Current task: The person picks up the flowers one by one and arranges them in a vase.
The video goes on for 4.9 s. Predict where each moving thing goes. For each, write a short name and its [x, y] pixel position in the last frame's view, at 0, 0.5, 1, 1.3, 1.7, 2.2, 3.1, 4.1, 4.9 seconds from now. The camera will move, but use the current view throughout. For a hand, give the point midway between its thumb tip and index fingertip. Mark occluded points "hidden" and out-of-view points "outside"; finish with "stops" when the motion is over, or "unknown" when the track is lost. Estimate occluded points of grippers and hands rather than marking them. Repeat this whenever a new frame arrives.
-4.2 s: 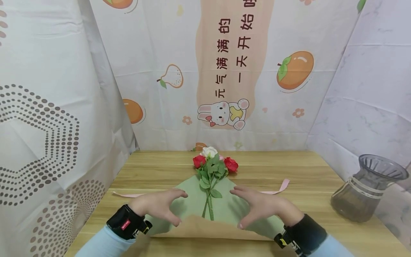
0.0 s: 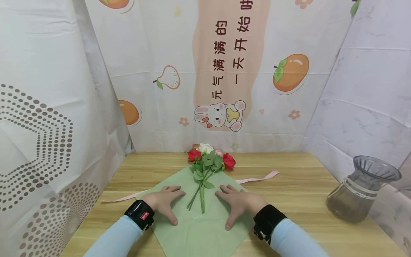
green wrapping paper: [201, 213] [196, 213] stops
left hand: [184, 210] [178, 211] [174, 213] [173, 214] [175, 210] [179, 199] [199, 183] [216, 183] [229, 183]
right hand: [224, 211] [218, 212] [214, 214] unknown

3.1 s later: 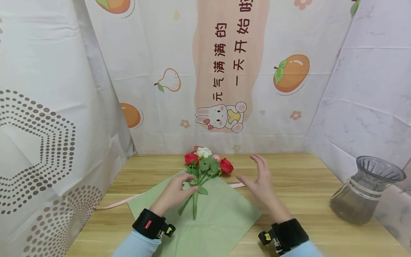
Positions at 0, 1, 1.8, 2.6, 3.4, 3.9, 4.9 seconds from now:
left hand: [201, 185] [218, 184] [231, 185] [240, 185] [254, 187] [261, 191] [263, 192]
right hand: [248, 167] [302, 155] [337, 158] [372, 166] [385, 177] [378, 179] [376, 178]

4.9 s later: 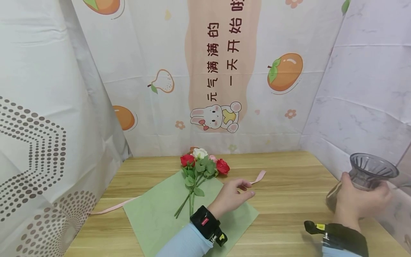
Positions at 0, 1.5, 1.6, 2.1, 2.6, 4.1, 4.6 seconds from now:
gray glass vase: [358, 188] [299, 168] [295, 168] [275, 167] [258, 168] [244, 171] [245, 171]
left hand: [258, 192] [239, 185] [237, 186] [227, 185] [215, 185] stops
right hand: [371, 175] [303, 158] [298, 157] [278, 158] [261, 159] [247, 162] [248, 163]

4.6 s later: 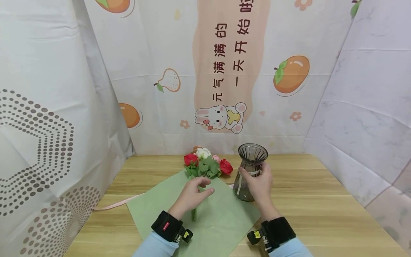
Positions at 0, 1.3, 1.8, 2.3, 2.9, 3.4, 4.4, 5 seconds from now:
left hand: [216, 187] [207, 175] [202, 172] [200, 169] [202, 176] [197, 178] [202, 180] [201, 181]

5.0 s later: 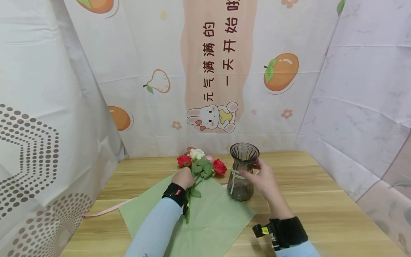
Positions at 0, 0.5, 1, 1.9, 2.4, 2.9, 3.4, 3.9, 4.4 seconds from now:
white rose: [193, 173] [193, 173] [194, 170] [197, 162] [196, 158] [197, 156] [194, 151] [190, 147] [185, 152]
left hand: [195, 182] [194, 181] [195, 177] [201, 165] [201, 162] [200, 158] [198, 151] [191, 143] [188, 150]

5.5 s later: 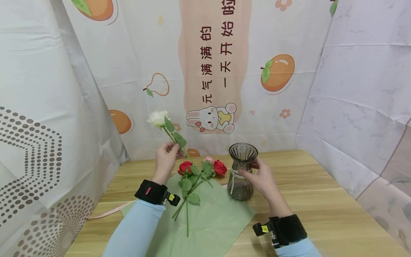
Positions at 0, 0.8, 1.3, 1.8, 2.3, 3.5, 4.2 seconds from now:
white rose: [180, 144] [175, 134] [176, 130] [178, 126] [181, 121] [197, 122] [214, 126]
left hand: [181, 145] [178, 133] [177, 127] [178, 123] [181, 119] [199, 119] [216, 122]

